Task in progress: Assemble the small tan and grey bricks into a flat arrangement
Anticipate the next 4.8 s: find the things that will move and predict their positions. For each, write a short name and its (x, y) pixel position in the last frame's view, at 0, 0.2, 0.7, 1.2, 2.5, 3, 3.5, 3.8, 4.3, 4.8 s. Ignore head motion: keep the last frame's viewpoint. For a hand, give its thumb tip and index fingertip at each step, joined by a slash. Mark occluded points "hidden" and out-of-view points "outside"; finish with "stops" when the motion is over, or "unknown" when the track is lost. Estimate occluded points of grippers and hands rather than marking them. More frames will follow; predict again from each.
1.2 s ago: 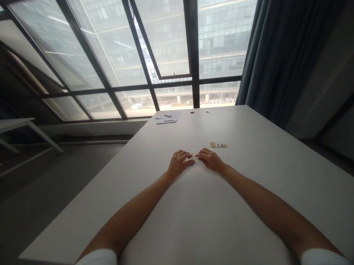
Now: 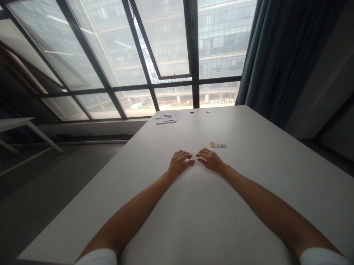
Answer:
small white brick: (195, 158) (195, 158) (195, 158) (195, 158) (203, 149) (219, 140) (216, 150) stops
right hand: (198, 159)/(195, 158) (198, 159)/(196, 158) (197, 162)/(197, 160) (197, 163)/(196, 160) (204, 151)/(204, 147) (219, 142)/(219, 138) (217, 153)/(217, 149) stops

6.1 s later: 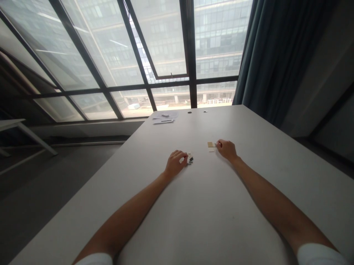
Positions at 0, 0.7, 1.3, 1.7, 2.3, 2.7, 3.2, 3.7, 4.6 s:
flat tan brick: hidden (184, 163) (184, 163) (184, 163) (184, 163) (183, 162) (182, 161) (181, 160) (191, 163)
left hand: (187, 157)/(188, 158) (184, 154)/(184, 155) (182, 153)/(184, 154) (180, 151)/(181, 152) (179, 150)/(180, 151) (188, 162)/(180, 160) (186, 163)/(180, 163) (183, 161)/(181, 160) (194, 167)/(193, 161)
right hand: (218, 142)/(218, 146) (197, 162)/(199, 165) (196, 163)/(198, 166) (197, 163)/(198, 166) (197, 163)/(198, 165) (197, 163)/(198, 165) (196, 163)/(197, 165) (197, 162)/(197, 165) (193, 166)/(192, 163)

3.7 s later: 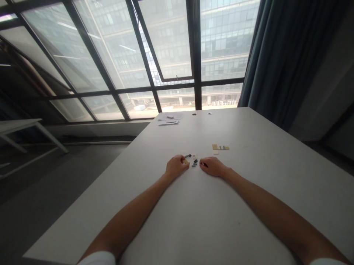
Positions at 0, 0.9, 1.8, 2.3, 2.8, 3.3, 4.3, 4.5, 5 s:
flat tan brick: (186, 162) (196, 166) (196, 163) stops
left hand: (188, 163)/(185, 162) (198, 169)/(197, 163) (196, 166)/(196, 162) stops
right hand: (201, 165)/(202, 168) (198, 168)/(197, 165) (199, 167)/(197, 162) (199, 167)/(197, 162) (200, 166)/(198, 161) (200, 166)/(197, 161) (200, 165)/(196, 160) (200, 165)/(196, 160) (200, 165)/(196, 163)

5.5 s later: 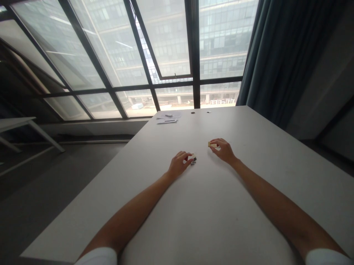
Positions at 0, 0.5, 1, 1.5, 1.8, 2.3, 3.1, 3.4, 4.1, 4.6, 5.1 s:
flat tan brick: (210, 144) (212, 144) (215, 157) stops
left hand: (193, 159)/(193, 156) (189, 155)/(190, 156) (186, 153)/(189, 154) (187, 153)/(189, 155) (187, 153)/(189, 155) (185, 152)/(187, 153) (185, 152)/(187, 153) (185, 152)/(187, 154) (185, 152)/(187, 154) (181, 151)/(183, 150) (185, 156)/(184, 154)
right hand: (211, 147)/(210, 145) (213, 145)/(211, 144) (217, 158)/(215, 157) (218, 157)/(218, 157) (217, 157)/(217, 157) (218, 157)/(217, 157) (218, 157)/(217, 156) (218, 157)/(217, 156) (218, 157)/(217, 156) (223, 151)/(222, 156) (222, 151)/(222, 157)

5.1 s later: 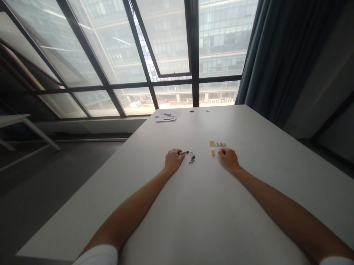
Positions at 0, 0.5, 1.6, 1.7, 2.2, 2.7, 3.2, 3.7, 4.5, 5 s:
long thin grey brick: (184, 153) (184, 154) (185, 156) (186, 156) (187, 156) (186, 156) (187, 156) (187, 156) (190, 156) (198, 162)
left hand: (183, 155)/(182, 152) (183, 155)/(184, 155) (187, 158)/(187, 155) (188, 158)/(187, 154) (188, 159)/(185, 154) (188, 159)/(185, 156) (187, 159)/(185, 156) (187, 158)/(185, 157) (190, 158)/(189, 154) (198, 165)/(197, 160)
right hand: (220, 149)/(220, 156) (220, 150)/(220, 156) (219, 150)/(220, 156) (219, 150)/(220, 156) (219, 150)/(220, 157) (219, 150)/(221, 157) (219, 150)/(220, 157) (219, 150)/(220, 157) (218, 150)/(219, 156) (205, 165)/(200, 163)

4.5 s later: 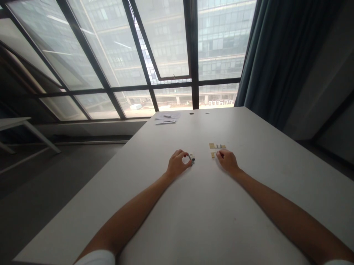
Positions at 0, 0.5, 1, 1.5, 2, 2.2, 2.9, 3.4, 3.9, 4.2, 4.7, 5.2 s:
long thin grey brick: (190, 158) (198, 164) (200, 168) stops
left hand: (190, 160)/(189, 156) (198, 168)/(197, 163) (202, 171)/(202, 165) (202, 173)/(201, 166) stops
right hand: (218, 152)/(219, 158) (205, 168)/(200, 165) (203, 171)/(200, 167) (203, 172)/(202, 168) (202, 176)/(201, 167) (203, 174)/(201, 169) stops

